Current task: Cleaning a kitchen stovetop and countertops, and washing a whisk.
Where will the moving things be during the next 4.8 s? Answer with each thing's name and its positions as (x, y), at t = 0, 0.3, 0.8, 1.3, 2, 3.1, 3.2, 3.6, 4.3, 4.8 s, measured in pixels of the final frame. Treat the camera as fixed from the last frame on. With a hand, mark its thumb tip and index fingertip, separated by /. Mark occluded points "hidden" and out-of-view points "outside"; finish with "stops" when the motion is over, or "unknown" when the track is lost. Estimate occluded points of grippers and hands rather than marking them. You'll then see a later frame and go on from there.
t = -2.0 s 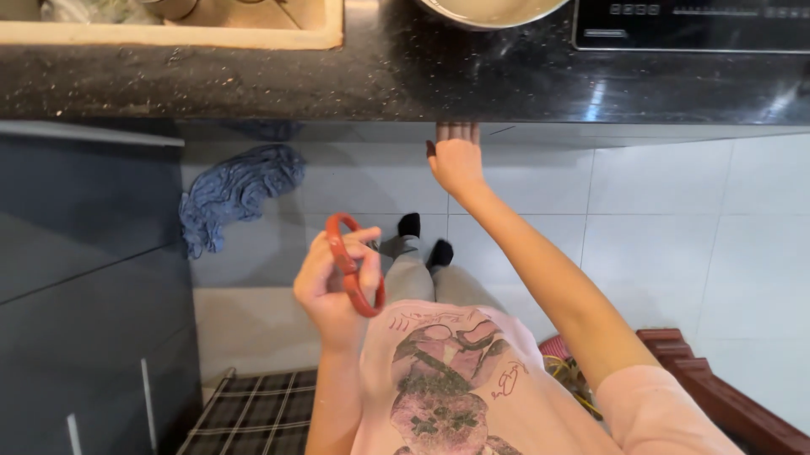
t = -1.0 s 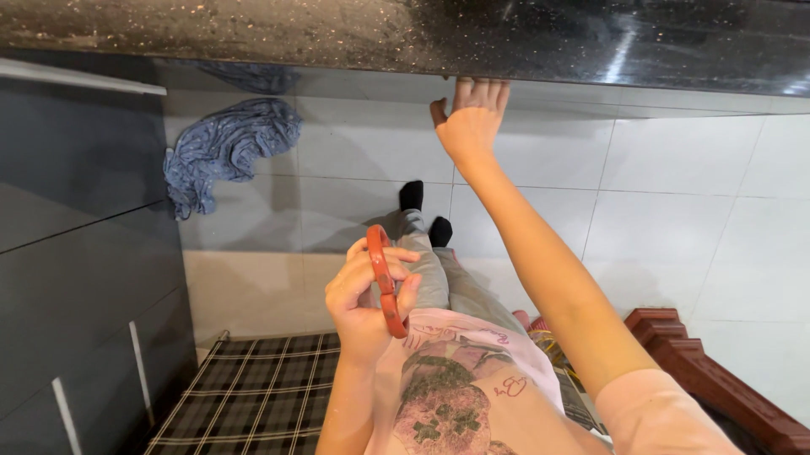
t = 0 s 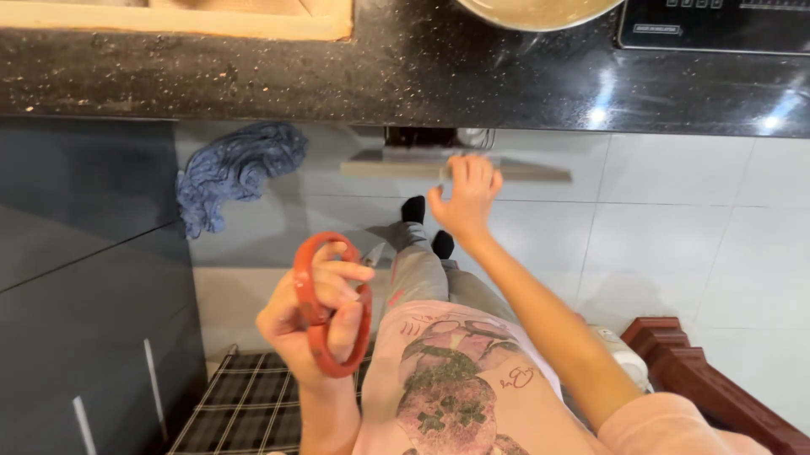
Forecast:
red-handled scissors: (335, 301) (351, 244) (404, 170) (400, 152) (387, 144) hidden hidden hidden hidden hidden
pull-out cabinet drawer with wire rack: (453, 166) (454, 226) (457, 242) (456, 238) (450, 236) (454, 156) (456, 137) (478, 87) hidden hidden
left hand: (357, 295)/(348, 298) (375, 248)/(354, 227) (419, 174)/(414, 160) (413, 157)/(406, 122) (404, 151)/(388, 128) (362, 259)/(359, 215) (361, 249)/(357, 202) (421, 170)/(417, 119) outside outside
right hand: (439, 186)/(452, 160) (431, 263)/(446, 238) (436, 283)/(448, 260) (439, 285)/(450, 262) (438, 284)/(449, 264) (456, 176)/(447, 172) (459, 159)/(451, 146) (462, 122)/(467, 97) outside outside

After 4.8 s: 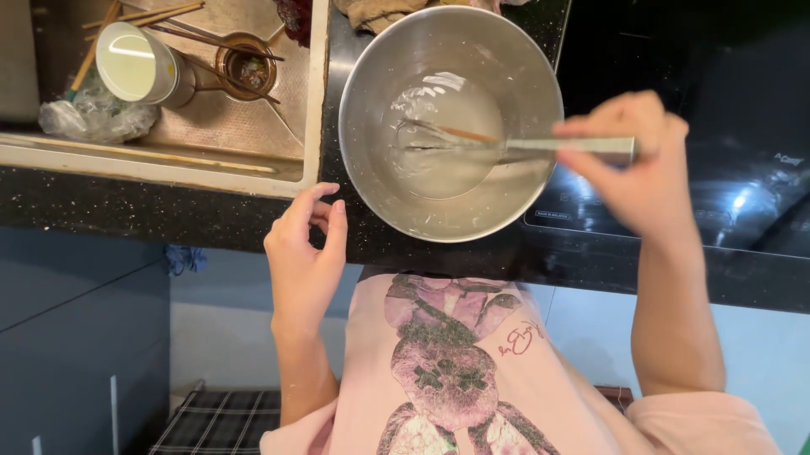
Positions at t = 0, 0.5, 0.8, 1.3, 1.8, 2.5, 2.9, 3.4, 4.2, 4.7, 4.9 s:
metal whisk: (513, 148) (498, 211) (537, 209) (528, 222) (555, 207) (544, 202) (542, 183) (407, 185) (252, 100) (268, 111) (262, 89)
left hand: (341, 204)/(334, 189) (330, 183)/(314, 163) (334, 171)/(315, 149) (333, 171)/(312, 148) (329, 173)/(313, 150) (316, 179)/(305, 159) (313, 201)/(302, 181) (226, 257)/(209, 239) (6, 114)/(8, 105) outside outside
right hand: (559, 155)/(572, 135) (543, 253)/(553, 228) (574, 259)/(587, 242) (600, 246)/(599, 236) (650, 223)/(626, 224) (655, 236)/(618, 235) (615, 253)/(602, 233) (471, 249)/(465, 215) (255, 152)/(240, 157) (250, 126)/(262, 118) (243, 100)/(253, 93)

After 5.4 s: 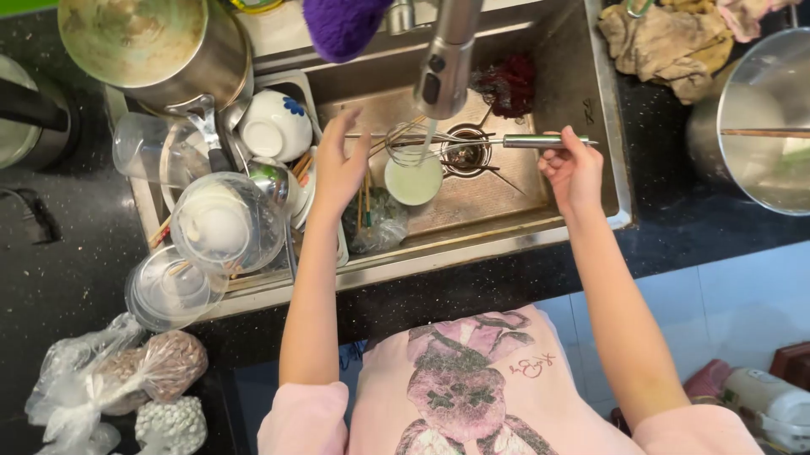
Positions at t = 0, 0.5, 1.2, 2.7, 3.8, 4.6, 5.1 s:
metal whisk: (487, 142) (428, 156) (407, 179) (426, 127) (426, 161) (430, 171) (482, 133)
left hand: (369, 135)/(359, 107) (371, 160)/(362, 141) (398, 227)/(380, 203) (430, 157)/(425, 136) (412, 138)/(419, 121) (406, 157)/(426, 176) (395, 153)/(402, 175)
right hand: (568, 129)/(555, 139) (505, 139)/(504, 156) (418, 148)/(410, 156) (427, 168)/(431, 165) (427, 146)/(423, 140) (438, 156)/(435, 140) (461, 143)/(468, 126)

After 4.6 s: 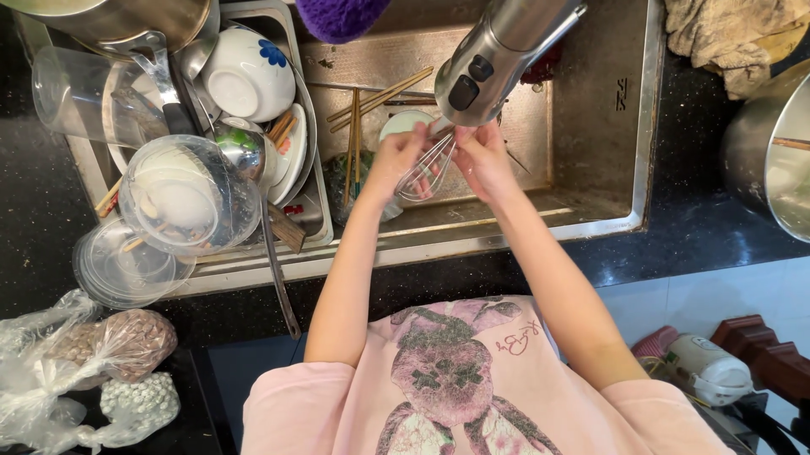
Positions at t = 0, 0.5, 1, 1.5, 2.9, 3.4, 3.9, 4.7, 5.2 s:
metal whisk: (445, 142) (512, 104) (530, 147) (564, 166) (593, 163) (391, 176) (127, 175) (100, 148) (100, 148)
left hand: (421, 123)/(439, 146) (407, 115)/(412, 142) (462, 66)/(429, 14) (447, 1)/outside (399, 210)/(366, 162) (350, 259)/(345, 238) (304, 284)/(299, 267) (302, 283)/(302, 264) (457, 280)/(463, 260)
right hand: (458, 126)/(456, 105) (485, 112)/(495, 92) (496, 148)/(491, 144) (540, 165)/(532, 160) (692, 171)/(657, 168) (420, 207)/(418, 189) (144, 225)/(112, 216) (149, 217)/(125, 201) (474, 277)/(474, 267)

